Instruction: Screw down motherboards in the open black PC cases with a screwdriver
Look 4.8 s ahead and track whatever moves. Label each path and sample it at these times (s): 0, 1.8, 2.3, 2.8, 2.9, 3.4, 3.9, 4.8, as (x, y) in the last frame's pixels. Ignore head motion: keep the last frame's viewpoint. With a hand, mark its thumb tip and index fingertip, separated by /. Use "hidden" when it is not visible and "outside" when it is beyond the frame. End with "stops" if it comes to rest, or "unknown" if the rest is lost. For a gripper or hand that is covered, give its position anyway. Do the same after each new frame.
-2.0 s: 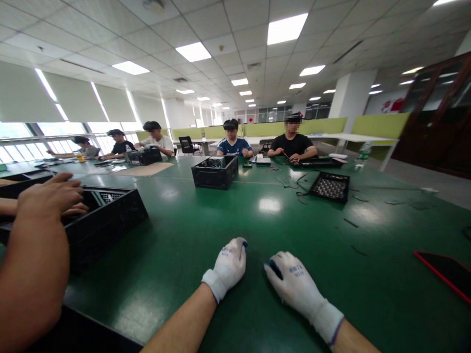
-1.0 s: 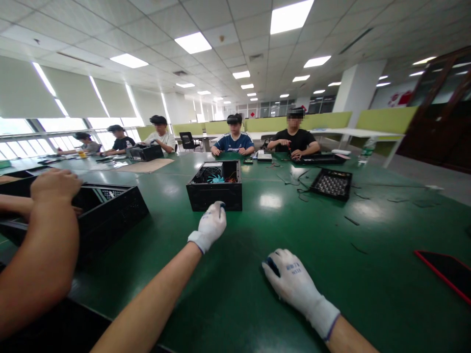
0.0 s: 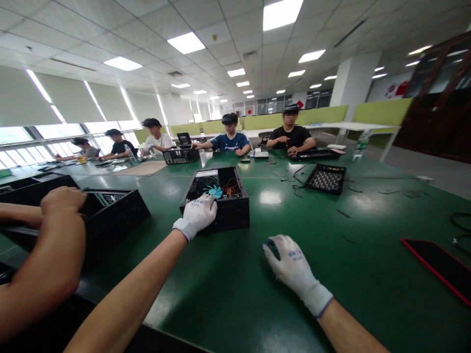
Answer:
black PC case with green motherboard: (217, 198) (197, 300) (201, 291) (206, 292) (206, 292) (211, 289) (218, 288) (241, 286)
teal CPU cooler fan: (213, 192) (207, 256) (202, 251) (200, 250) (200, 250) (234, 235) (241, 233) (255, 233)
left hand: (215, 201)/(215, 199) outside/(219, 347) outside/(217, 345) outside/(220, 341) outside/(220, 341) outside/(218, 342) outside/(218, 340) unknown
right hand: (265, 247)/(268, 244) (225, 276)/(227, 266) (237, 264)/(232, 262) unknown

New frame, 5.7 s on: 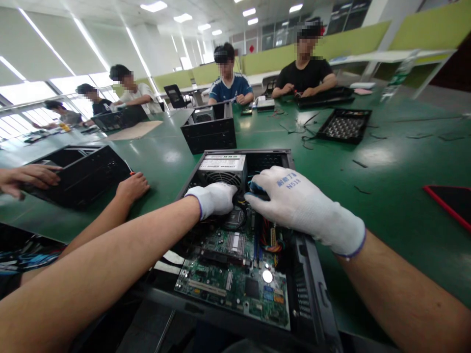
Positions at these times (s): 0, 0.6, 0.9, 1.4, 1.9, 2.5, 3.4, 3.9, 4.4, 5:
left hand: (232, 205)/(234, 200) (226, 224)/(231, 217) (228, 232)/(224, 226) (222, 228)/(222, 226) unknown

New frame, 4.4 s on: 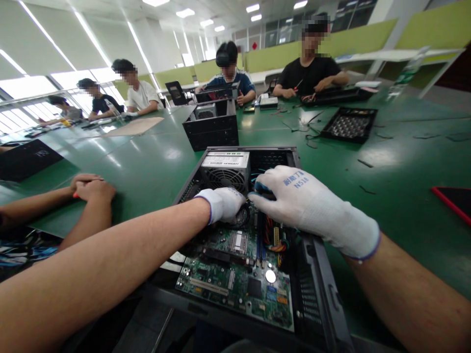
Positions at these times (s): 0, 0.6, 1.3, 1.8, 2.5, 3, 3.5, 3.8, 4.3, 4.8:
black PC case with green motherboard: (246, 239) (246, 239) (233, 233) (203, 216) (80, 180) stops
teal CPU cooler fan: (263, 189) (264, 190) (49, 150) (49, 150) (49, 150) (49, 150) (49, 150) (49, 150) (49, 150) hidden
black PC case with dark motherboard: (212, 126) (212, 126) (212, 126) (212, 126) (212, 126) (210, 127) (212, 128) (220, 140) (229, 162) (233, 196)
right hand: (251, 196)/(260, 190) (250, 197)/(261, 191) (297, 211)/(299, 183) (231, 186)/(234, 175) (186, 171)/(204, 159) (215, 134)/(221, 119) (209, 130)/(214, 122) (212, 141)/(221, 134) (222, 176)/(237, 173) (231, 237)/(249, 228)

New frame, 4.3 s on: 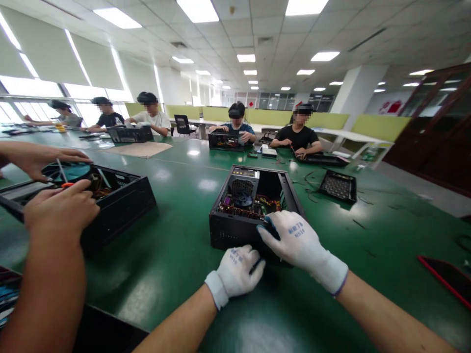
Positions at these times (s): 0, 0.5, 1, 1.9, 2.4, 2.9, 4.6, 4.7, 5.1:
black PC case with dark motherboard: (254, 209) (277, 257) (297, 298) (300, 302) (286, 286) (300, 290) (302, 297) stops
dark blue CPU cooler fan: (242, 190) (242, 190) (242, 190) (242, 190) (242, 190) (252, 254) (290, 231) stops
left hand: (262, 261)/(255, 264) (281, 326)/(267, 328) (284, 340)/(264, 334) outside outside outside (266, 273)/(263, 257) unknown
right hand: (259, 227)/(269, 225) (291, 307)/(302, 294) outside outside (311, 331)/(306, 302) (266, 270)/(265, 272) (287, 235)/(291, 233) (288, 236)/(292, 234) (291, 236)/(293, 233)

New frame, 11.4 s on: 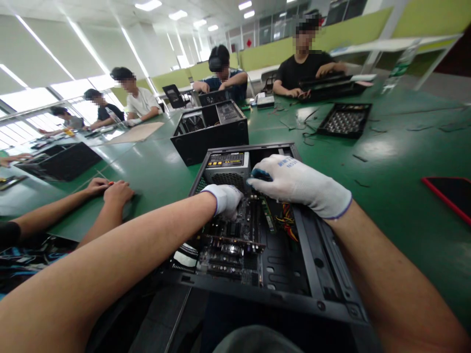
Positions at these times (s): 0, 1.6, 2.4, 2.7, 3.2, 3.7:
black PC case with dark motherboard: (254, 226) (133, 205) (78, 193) stops
black PC case with red graphics card: (210, 130) (210, 130) (206, 131) (208, 137) (221, 162) (240, 203)
left hand: (233, 218)/(240, 204) (184, 235)/(191, 234) (196, 236)/(199, 238) (194, 236)/(197, 234) (194, 236)/(198, 236) (148, 266)/(149, 271)
right hand: (249, 182)/(258, 181) (159, 185)/(170, 173) (208, 141)/(212, 128) (204, 144)/(212, 134) (218, 176)/(233, 164) (247, 260)/(267, 245)

